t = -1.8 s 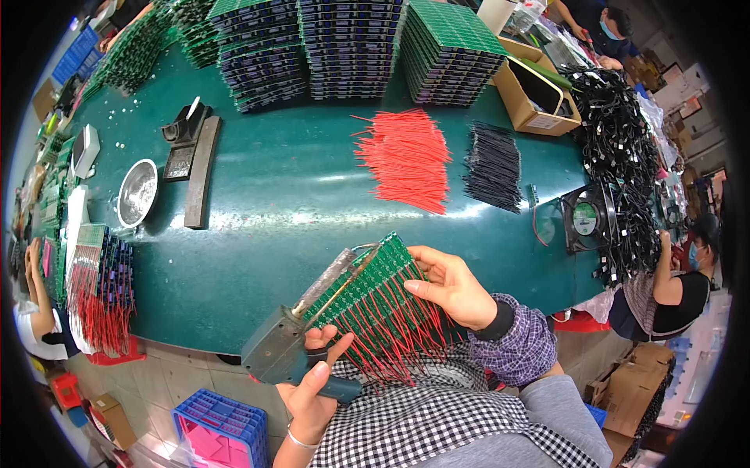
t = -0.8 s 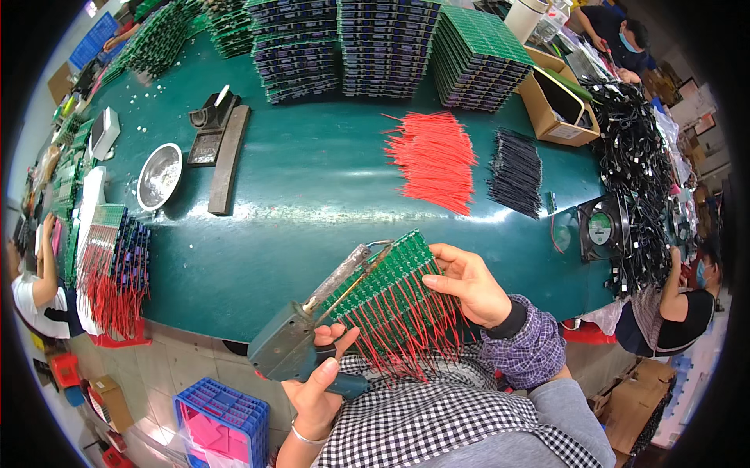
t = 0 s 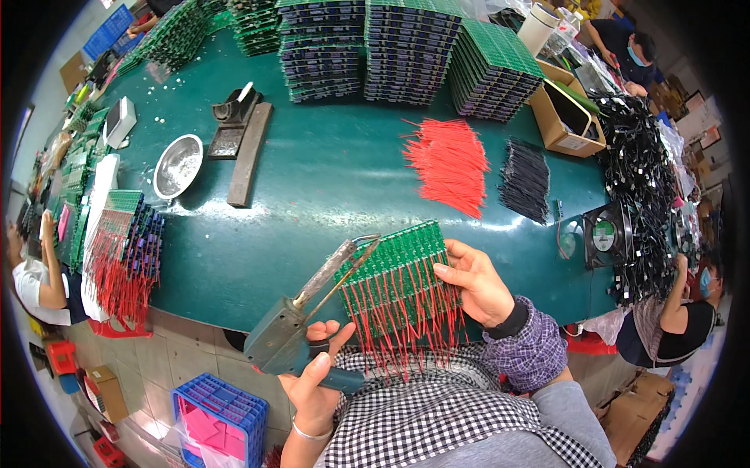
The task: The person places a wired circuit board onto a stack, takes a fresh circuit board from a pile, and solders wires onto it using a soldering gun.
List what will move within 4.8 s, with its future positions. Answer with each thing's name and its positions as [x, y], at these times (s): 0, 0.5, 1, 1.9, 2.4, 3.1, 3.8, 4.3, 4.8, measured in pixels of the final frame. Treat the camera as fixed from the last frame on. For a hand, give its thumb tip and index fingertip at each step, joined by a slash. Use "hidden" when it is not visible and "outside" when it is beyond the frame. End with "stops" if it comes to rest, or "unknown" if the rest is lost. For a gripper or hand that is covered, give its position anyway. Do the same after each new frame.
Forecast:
dark teal soldering gun: [281, 337] [189, 412] [226, 422] [234, 398] [240, 402] [243, 423] [243, 424] [236, 418] [243, 418]
green circuit board with rows of red wires: [398, 281] [211, 231] [113, 229] [110, 229] [104, 241] [125, 311] [105, 281] [109, 241] [122, 232]
left hand: [324, 357]/[314, 330] [209, 393]/[194, 388] [249, 404]/[230, 400] [256, 387]/[238, 381] [273, 393]/[245, 383] [251, 412]/[255, 411] [250, 410]/[254, 409] [247, 407]/[252, 407] [253, 403]/[259, 402]
right hand: [436, 267]/[425, 247] [312, 200]/[295, 180] [134, 214]/[134, 205] [127, 203]/[151, 198] [126, 236]/[138, 233] [149, 320]/[167, 304] [130, 279]/[143, 271] [131, 228]/[141, 228] [147, 203]/[159, 203]

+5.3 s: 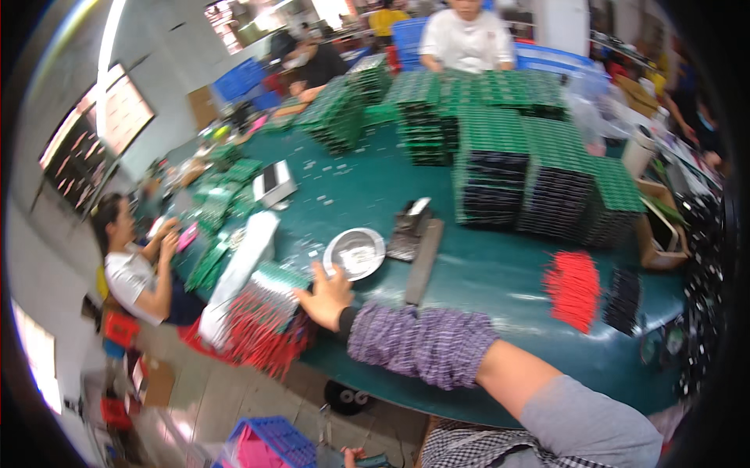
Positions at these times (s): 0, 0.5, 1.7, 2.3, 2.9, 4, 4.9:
dark teal soldering gun: [329, 454] [310, 392] [353, 424] [397, 410] [423, 395] [430, 390] [449, 418]
green circuit board panel: [555, 143] [555, 143] [557, 183] [498, 365] stops
small bunch of red wires: hidden hidden hidden hidden [559, 300] [568, 321] [546, 349]
left hand: [349, 453]/[357, 453] [376, 428]/[378, 428] [386, 414]/[380, 409] [428, 408]/[416, 395] [454, 400]/[437, 383] [464, 401]/[441, 379] [475, 421]/[463, 403]
right hand: [288, 294]/[311, 266] [551, 167]/[561, 138] [581, 196]/[588, 173] [524, 374]/[532, 358] [556, 302]/[559, 298] [571, 346]/[572, 336] [556, 360]/[554, 344]

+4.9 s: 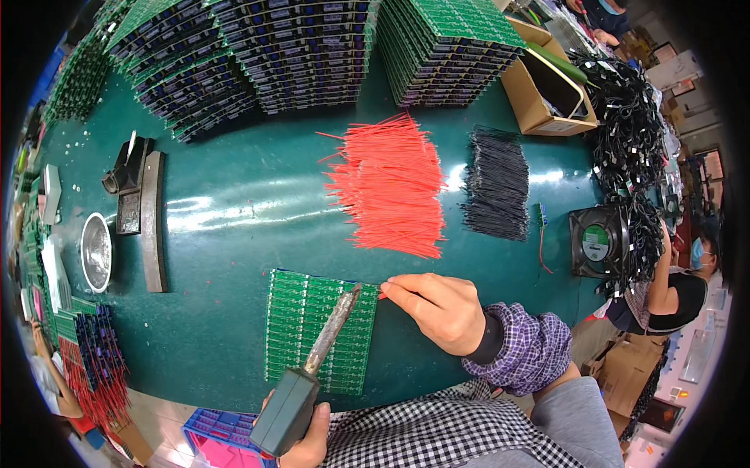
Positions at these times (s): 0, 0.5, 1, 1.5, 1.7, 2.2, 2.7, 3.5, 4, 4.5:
dark teal soldering gun: [287, 409] [303, 410] [305, 409] [301, 417] [299, 418] [298, 416] [303, 416] [296, 425] stops
small bunch of red wires: [383, 294] [381, 296] [381, 297] [380, 297] [380, 297] [384, 305] [379, 305] [379, 303] [378, 305] [380, 315]
left hand: [323, 403]/[298, 381] [335, 404]/[315, 382] [337, 404]/[316, 384] [336, 407]/[316, 387] [334, 410]/[313, 389] [331, 409]/[309, 387] [331, 410]/[308, 392] [331, 414]/[307, 393] [319, 417]/[295, 398] [321, 414]/[297, 396]
right hand: [407, 304]/[393, 285] [403, 306]/[392, 288] [402, 307]/[393, 290] [401, 306]/[394, 292] [400, 306]/[393, 292] [403, 313]/[396, 297] [400, 314]/[392, 298] [399, 313]/[391, 298] [396, 312]/[389, 298] [398, 324]/[393, 309]

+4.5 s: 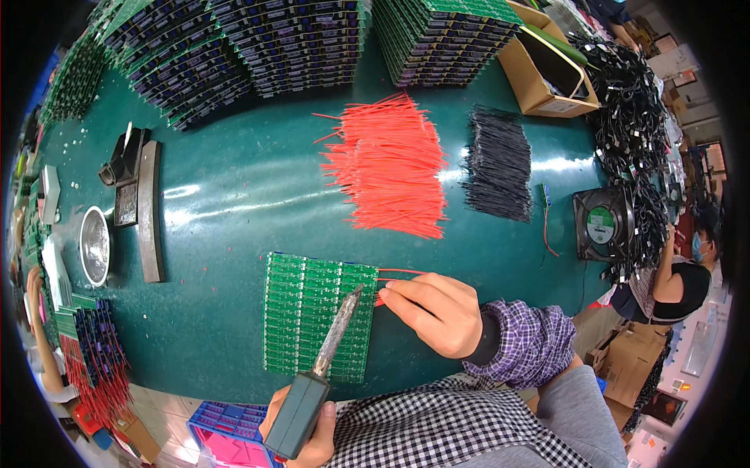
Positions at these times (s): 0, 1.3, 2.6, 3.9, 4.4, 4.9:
dark teal soldering gun: [298, 413] [276, 419] [280, 416] [301, 413] [291, 420] [293, 421]
small bunch of red wires: [380, 300] [374, 294] [372, 314] [375, 308] [376, 312] [377, 315]
left hand: [322, 404]/[297, 386] [308, 404]/[286, 391] [304, 414]/[275, 396] [331, 408]/[315, 391] [319, 413]/[297, 397] [323, 413]/[297, 396]
right hand: [399, 309]/[392, 292] [394, 303]/[386, 289] [397, 323]/[385, 308] [398, 316]/[389, 302] unknown

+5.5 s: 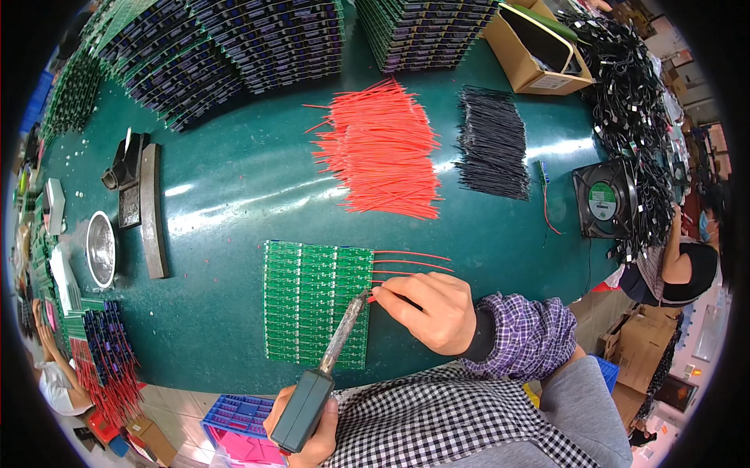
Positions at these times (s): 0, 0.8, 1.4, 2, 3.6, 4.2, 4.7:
dark teal soldering gun: [304, 409] [298, 416] [301, 418] [304, 416] [302, 424] stops
small bunch of red wires: [373, 298] [371, 298] [371, 307] [371, 305] [369, 315] stops
left hand: [335, 403]/[314, 386] [320, 405]/[296, 390] [330, 410]/[312, 393] [334, 409]/[317, 394] [329, 417]/[311, 399] [328, 413]/[308, 401] [316, 413]/[291, 405]
right hand: [396, 305]/[386, 292] [393, 304]/[385, 291] [392, 314]/[385, 302] [393, 314]/[386, 302] [396, 328]/[384, 316] [393, 323]/[383, 312] [391, 321]/[382, 310]

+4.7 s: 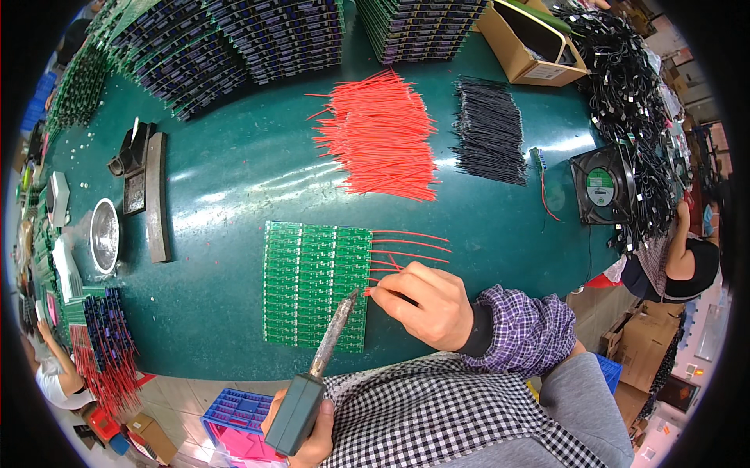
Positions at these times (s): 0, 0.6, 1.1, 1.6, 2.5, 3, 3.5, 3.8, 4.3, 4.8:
left hand: [314, 403]/[290, 394] [330, 400]/[311, 384] [333, 400]/[313, 384] [319, 403]/[292, 392] [331, 405]/[312, 388] [328, 405]/[305, 392] [332, 406]/[314, 394] [317, 405]/[292, 396] [327, 408]/[307, 396] [332, 408]/[312, 395]
right hand: [391, 304]/[381, 292] [389, 305]/[379, 292] [389, 302]/[379, 290] [389, 301]/[379, 290] [393, 313]/[381, 300] [392, 314]/[381, 301] [391, 314]/[381, 300] [391, 314]/[380, 301] [390, 319]/[380, 310] [391, 321]/[380, 310]

